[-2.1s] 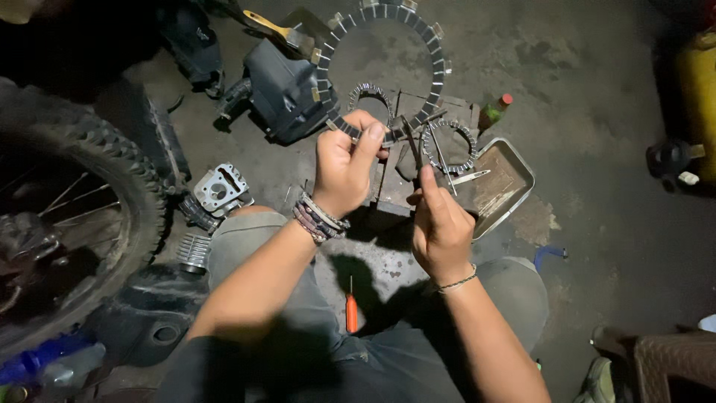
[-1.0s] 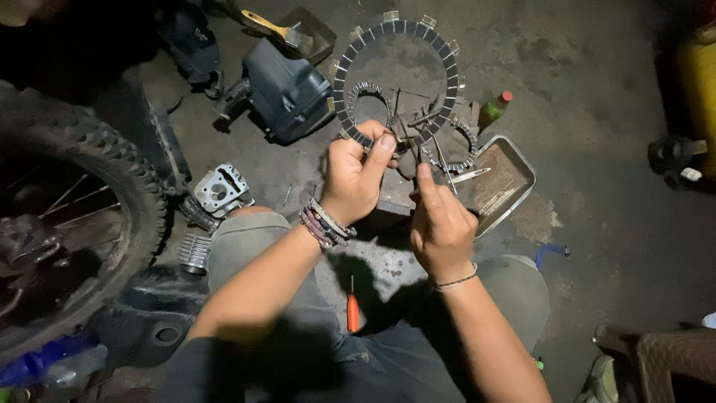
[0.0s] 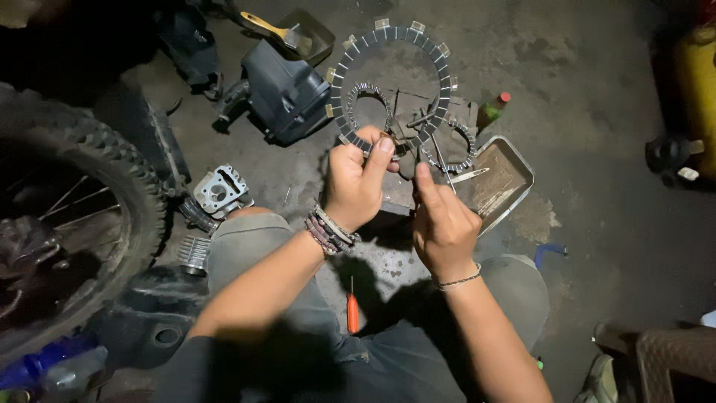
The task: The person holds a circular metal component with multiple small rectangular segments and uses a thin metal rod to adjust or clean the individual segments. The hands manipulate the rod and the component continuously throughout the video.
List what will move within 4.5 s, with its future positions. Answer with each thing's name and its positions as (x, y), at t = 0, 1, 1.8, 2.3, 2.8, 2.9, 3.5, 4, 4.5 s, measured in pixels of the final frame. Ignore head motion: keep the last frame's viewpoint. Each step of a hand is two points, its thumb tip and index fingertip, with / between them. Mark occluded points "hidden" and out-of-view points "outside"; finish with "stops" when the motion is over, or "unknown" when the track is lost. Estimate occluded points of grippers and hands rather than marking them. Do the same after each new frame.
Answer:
segmented clutch friction plate ring: (390, 90) (321, 58) (374, 80) (387, 90) (381, 86) (371, 80) (364, 77) (383, 88) (361, 77)
left hand: (387, 139)/(393, 162) (331, 108)/(347, 131) (376, 133)/(386, 151) (384, 138)/(391, 160) (378, 132)/(388, 155) (372, 126)/(383, 149) (367, 124)/(378, 145) (383, 132)/(388, 155) (362, 120)/(374, 142)

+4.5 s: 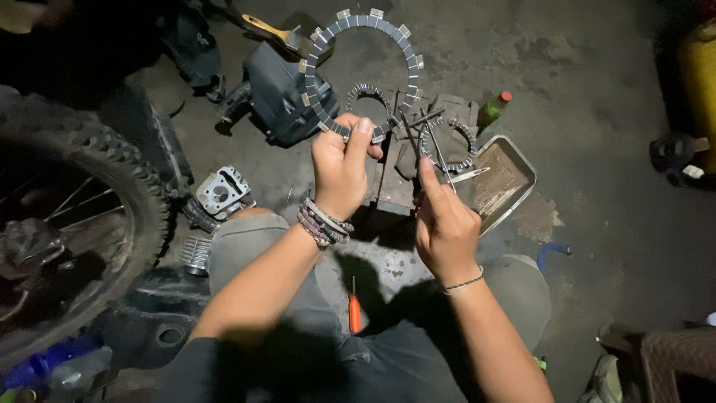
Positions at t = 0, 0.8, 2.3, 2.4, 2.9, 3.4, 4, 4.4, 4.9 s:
segmented clutch friction plate ring: (361, 77) (375, 85) (375, 86) (372, 86) (364, 82) (347, 63) (369, 82) (381, 92) (394, 99)
thin dark metal blade: (418, 150) (408, 152) (407, 150) (405, 149) (406, 151) (434, 143) (439, 140) (427, 143) (413, 145)
left hand: (362, 120)/(375, 142) (374, 129)/(385, 148) (374, 126)/(382, 147) (373, 125)/(381, 147) (367, 120)/(377, 142) (350, 107)/(361, 128) (363, 114)/(375, 131) (377, 130)/(384, 151) (390, 137)/(396, 160)
right hand: (429, 200)/(422, 164) (428, 200)/(413, 163) (425, 196)/(414, 162) (425, 198)/(413, 163) (425, 199)/(410, 164) (445, 199)/(445, 162) (440, 197)/(450, 156) (432, 195)/(437, 154) (423, 197)/(421, 160)

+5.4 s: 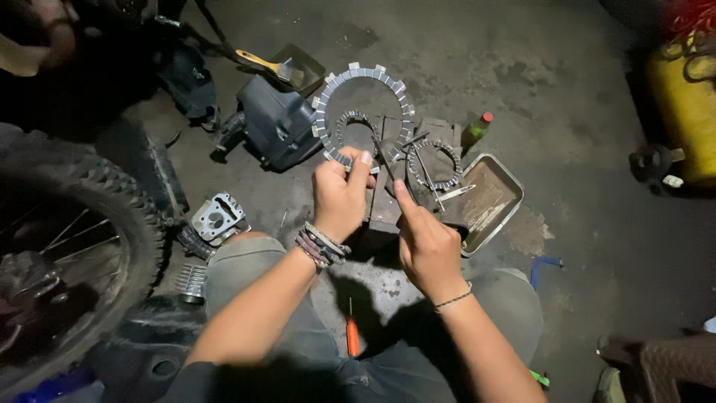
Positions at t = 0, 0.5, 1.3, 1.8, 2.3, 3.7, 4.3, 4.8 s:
segmented clutch friction plate ring: (362, 120) (327, 98) (349, 111) (355, 111) (369, 124) (303, 85) (348, 104) (356, 110)
left hand: (363, 154)/(371, 172) (331, 134)/(342, 153) (352, 146)/(360, 167) (356, 147)/(368, 167) (370, 154)/(375, 176) (311, 126)/(327, 143) (352, 142)/(360, 163) (358, 144)/(366, 164)

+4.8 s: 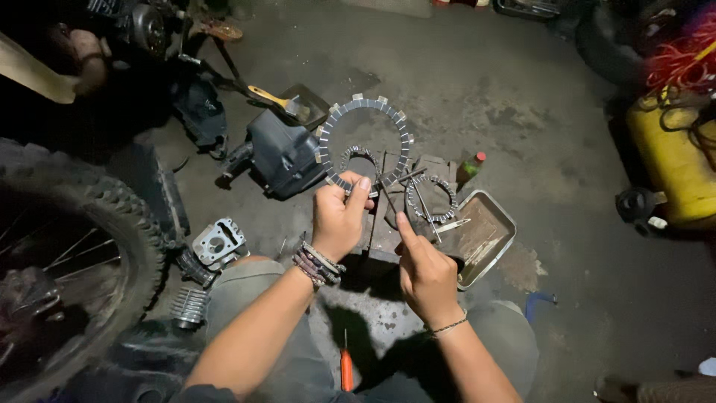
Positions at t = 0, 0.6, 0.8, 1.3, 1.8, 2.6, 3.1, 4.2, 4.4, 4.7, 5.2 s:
segmented clutch friction plate ring: (364, 147) (365, 150) (364, 150) (368, 154) (372, 157) (373, 157) (374, 158) (368, 155) (371, 156) (376, 159) (381, 162)
left hand: (364, 178)/(371, 196) (364, 180)/(371, 199) (365, 181)/(372, 198) (367, 185)/(375, 202) (371, 186)/(378, 205) (371, 188)/(378, 207) (373, 189)/(379, 209) (368, 184)/(375, 205) (369, 187)/(377, 206) (374, 189)/(381, 210) (378, 193)/(384, 213)

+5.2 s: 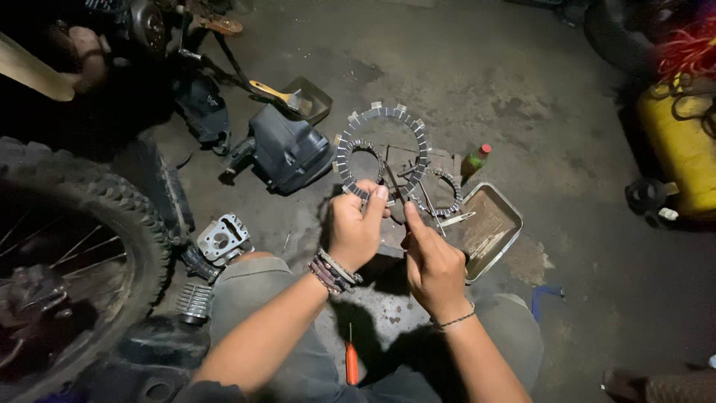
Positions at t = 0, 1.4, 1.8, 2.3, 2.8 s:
segmented clutch friction plate ring: (383, 156) (354, 138) (367, 143) stops
left hand: (380, 187)/(386, 207) (356, 167)/(364, 192) (364, 173)/(371, 193) (367, 176)/(374, 196) (368, 179)/(376, 198)

